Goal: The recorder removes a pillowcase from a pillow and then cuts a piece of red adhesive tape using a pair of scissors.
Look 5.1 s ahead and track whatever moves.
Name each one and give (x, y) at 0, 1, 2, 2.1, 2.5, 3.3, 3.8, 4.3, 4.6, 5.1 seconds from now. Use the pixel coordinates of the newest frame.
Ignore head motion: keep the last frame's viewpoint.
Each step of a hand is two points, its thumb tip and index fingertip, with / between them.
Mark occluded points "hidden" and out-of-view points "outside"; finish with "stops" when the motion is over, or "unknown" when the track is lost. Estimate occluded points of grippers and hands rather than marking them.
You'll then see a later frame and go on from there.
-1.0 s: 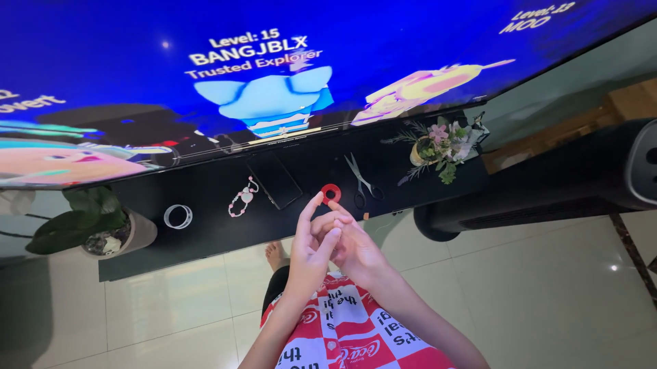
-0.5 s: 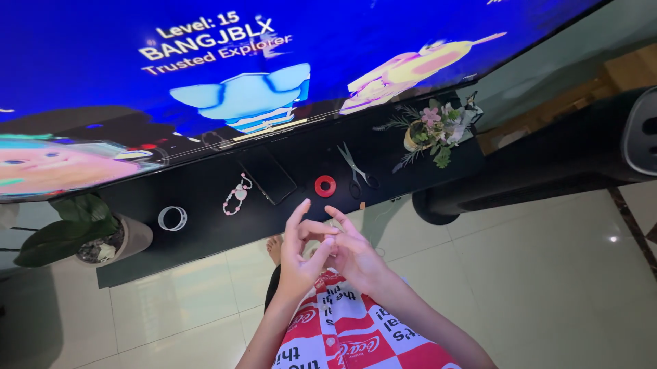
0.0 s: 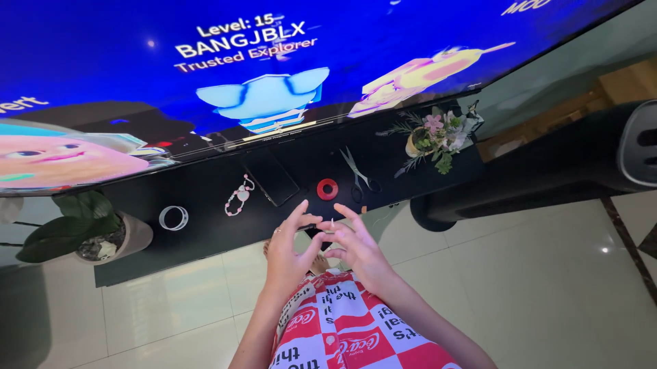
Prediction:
small piece of orange-red tape: (363, 210) (363, 210) (357, 212) (357, 213) (356, 210) (321, 224) (325, 228) (319, 236) (316, 239) (315, 247)
small black device with thin wire: (313, 232) (329, 236) (314, 238) (314, 239) (315, 239) (316, 244) (313, 246) (310, 251) (312, 255) (309, 258)
left hand: (320, 233)/(301, 200) (327, 229)/(315, 199) (310, 243)/(303, 220) (308, 244)/(303, 221) (310, 243)/(305, 220) (321, 226)/(312, 207) (328, 235)/(319, 212) (324, 237)/(310, 212) (327, 251)/(311, 215) (309, 249)/(308, 225)
right hand: (341, 235)/(339, 205) (371, 224)/(374, 217) (361, 213)/(367, 215) (361, 213)/(368, 214) (367, 214)/(365, 200) (336, 228)/(344, 208) (337, 229)/(345, 212) (332, 231)/(345, 215) (335, 231)/(345, 213) (333, 234)/(339, 220)

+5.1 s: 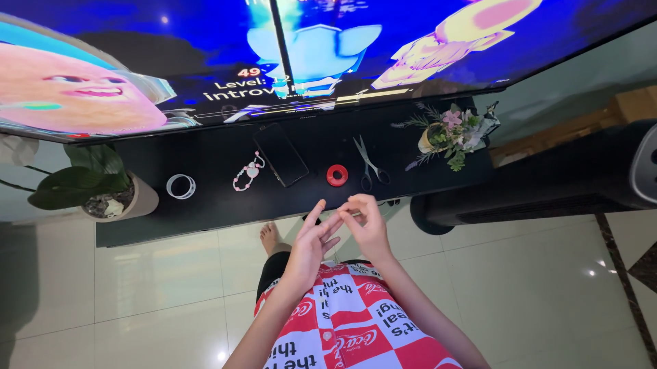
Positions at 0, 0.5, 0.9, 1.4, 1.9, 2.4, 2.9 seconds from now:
small piece of orange-red tape: (341, 211) (329, 224) hidden hidden hidden hidden hidden
left hand: (322, 224)/(321, 202) (311, 221)/(315, 207) (305, 215)/(318, 208) (299, 215)/(310, 210) (303, 216)/(313, 210) (305, 217)/(315, 211) (298, 215)/(313, 209)
right hand: (346, 213)/(354, 200) (332, 227)/(330, 218) (336, 210)/(340, 206) (388, 183)/(392, 179) (381, 183)/(383, 182) (378, 186)/(390, 177) (375, 181)/(380, 173)

